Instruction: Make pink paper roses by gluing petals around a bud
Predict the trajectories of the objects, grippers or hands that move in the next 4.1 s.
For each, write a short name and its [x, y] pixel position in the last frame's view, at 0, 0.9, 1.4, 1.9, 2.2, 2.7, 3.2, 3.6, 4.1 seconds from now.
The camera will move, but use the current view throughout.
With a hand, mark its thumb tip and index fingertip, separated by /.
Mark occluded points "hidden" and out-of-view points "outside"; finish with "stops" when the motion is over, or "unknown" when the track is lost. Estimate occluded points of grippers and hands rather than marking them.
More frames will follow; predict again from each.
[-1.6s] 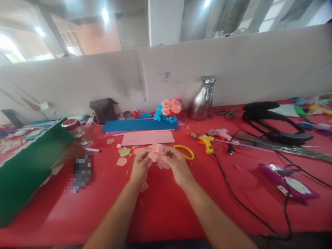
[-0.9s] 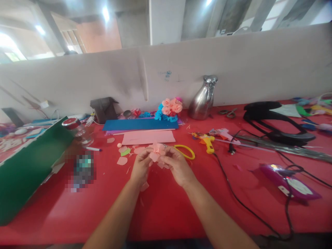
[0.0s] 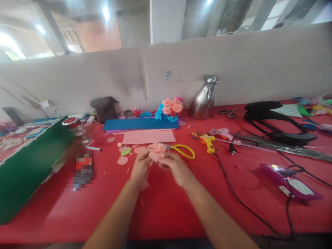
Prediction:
pink paper rose in progress: [157, 152] [163, 159] [163, 159] [163, 160] [162, 162] [160, 165] [157, 157] [161, 153] [159, 155]
left hand: [157, 154]/[157, 153] [161, 159]/[159, 161] [161, 159]/[161, 162] [161, 161]/[163, 164] [160, 162]/[158, 166] [158, 167]/[157, 166] [159, 160]/[160, 156] [158, 156]/[156, 152] [158, 158]/[160, 154]
right hand: [159, 158]/[159, 162] [169, 151]/[168, 153] [166, 152]/[166, 155] [164, 153]/[166, 158] [164, 155]/[164, 160] [165, 154]/[164, 156] [157, 160]/[156, 157] [158, 157]/[156, 155] [158, 156]/[155, 156]

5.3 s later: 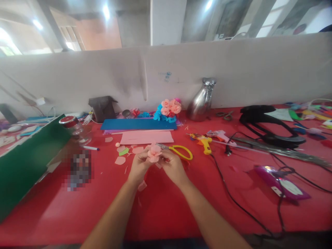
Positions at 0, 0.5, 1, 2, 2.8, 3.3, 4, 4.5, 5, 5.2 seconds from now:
pink paper rose in progress: [154, 154] [154, 155] [153, 154] [153, 155] [149, 152] [145, 146] [133, 142] [138, 147] [144, 149] [140, 146]
pink paper petal: [142, 185] [142, 185] [142, 185] [142, 185] [142, 185] [142, 185] [142, 182] [155, 155] [156, 154] [153, 158]
left hand: [158, 157]/[159, 155] [153, 158]/[157, 155] [154, 156]/[156, 155] [151, 159]/[156, 155] [155, 155]/[155, 154] [150, 151]/[149, 153] [138, 143]/[139, 149] [145, 153]/[143, 153] [146, 155]/[144, 156] [149, 152]/[147, 152]
right hand: [155, 156]/[153, 156] [158, 153]/[158, 160] [156, 157]/[159, 162] [161, 151]/[161, 160] [155, 156]/[152, 154] [154, 158]/[152, 159] [143, 185]/[143, 187] [157, 158]/[156, 159] [158, 155]/[157, 150] [152, 159]/[152, 153]

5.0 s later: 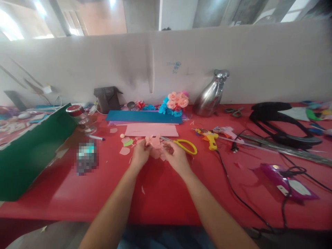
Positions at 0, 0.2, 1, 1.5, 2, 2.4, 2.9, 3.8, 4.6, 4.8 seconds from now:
pink paper rose in progress: [149, 141] [146, 138] [148, 140] [147, 140] [145, 141] [155, 148] stops
pink paper petal: [161, 147] [158, 150] [163, 150] [158, 149] [160, 153] [164, 164] [160, 167] [156, 167] stops
yellow hot glue gun: [211, 139] [211, 139] [211, 139] [211, 139] [211, 139] [211, 139] [204, 147] [184, 167] [175, 172] [175, 171]
left hand: [151, 147]/[149, 148] [154, 144]/[152, 145] [162, 147]/[159, 148] [160, 145]/[157, 147] [161, 149]/[159, 144] [164, 156]/[159, 156] [161, 161]/[158, 161] [156, 161]/[156, 160] [155, 162]/[157, 160] [153, 165]/[156, 161]
right hand: [162, 148]/[162, 143] [156, 151]/[157, 146] [164, 145]/[165, 146] [161, 146]/[162, 146] [162, 150]/[162, 152] [226, 144]/[223, 144] unknown

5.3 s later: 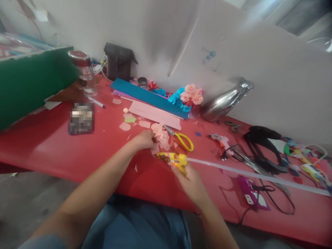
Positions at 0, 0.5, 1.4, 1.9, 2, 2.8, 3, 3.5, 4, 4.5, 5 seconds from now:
pink paper rose in progress: [160, 134] [160, 134] [160, 134] [161, 136] [161, 134] [160, 127] [159, 122] [159, 122] [161, 120] [167, 123] [167, 123]
pink paper petal: [155, 149] [155, 149] [155, 150] [156, 151] [156, 151] [159, 145] [162, 139] [164, 134] [166, 129] [169, 135] [168, 134]
yellow hot glue gun: [177, 160] [178, 160] [181, 159] [205, 145] [209, 142] [213, 145] stops
left hand: [152, 149]/[155, 145] [152, 149]/[156, 145] [152, 148]/[156, 146] [154, 147]/[156, 146] [155, 146]/[156, 146] [165, 138]/[161, 136] [166, 131]/[161, 130] [163, 124]/[164, 128] [167, 124]/[165, 130] [168, 127]/[164, 134] [166, 127]/[163, 134]
right hand: [173, 164]/[172, 160] [174, 164]/[174, 159] [178, 164]/[177, 159] [200, 144]/[198, 149] [205, 139]/[203, 144] [165, 142]/[161, 140] [167, 137]/[164, 141] [188, 123]/[185, 125] [181, 124]/[177, 126] [178, 124]/[175, 127] [176, 126]/[172, 128]

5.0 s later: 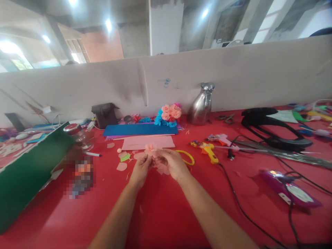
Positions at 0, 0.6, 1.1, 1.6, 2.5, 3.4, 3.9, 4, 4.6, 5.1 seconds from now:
left hand: [152, 154]/[153, 161] [150, 156]/[151, 159] [153, 157]/[153, 157] [153, 156]/[154, 157] [156, 160]/[155, 164] [156, 160]/[155, 164] [157, 161]/[158, 163] [157, 160]/[159, 161] [155, 159]/[157, 159] [153, 156]/[151, 152]
right hand: [157, 151]/[156, 153] [158, 149]/[156, 150] [159, 150]/[157, 149] [158, 149]/[159, 152] [157, 150]/[154, 152] [154, 157]/[153, 153] [153, 154]/[154, 154] [153, 153]/[155, 154] [150, 156]/[152, 157] [150, 155]/[152, 156]

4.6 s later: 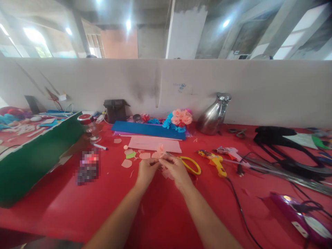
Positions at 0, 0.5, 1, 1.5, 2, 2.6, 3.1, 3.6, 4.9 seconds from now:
left hand: [162, 162]/[164, 163] [162, 158]/[159, 154] [158, 155]/[159, 154] [158, 156]/[158, 156] [156, 157]/[156, 156] [159, 157]/[159, 156] [159, 157]/[160, 155] [158, 157]/[159, 154] [160, 158]/[162, 156]
right hand: [159, 159]/[160, 160] [159, 157]/[160, 158] [158, 157]/[157, 158] [157, 158]/[158, 160] [159, 158]/[159, 160] [158, 159]/[157, 160] [166, 157]/[164, 155] [164, 157]/[162, 160] [165, 155]/[166, 156]

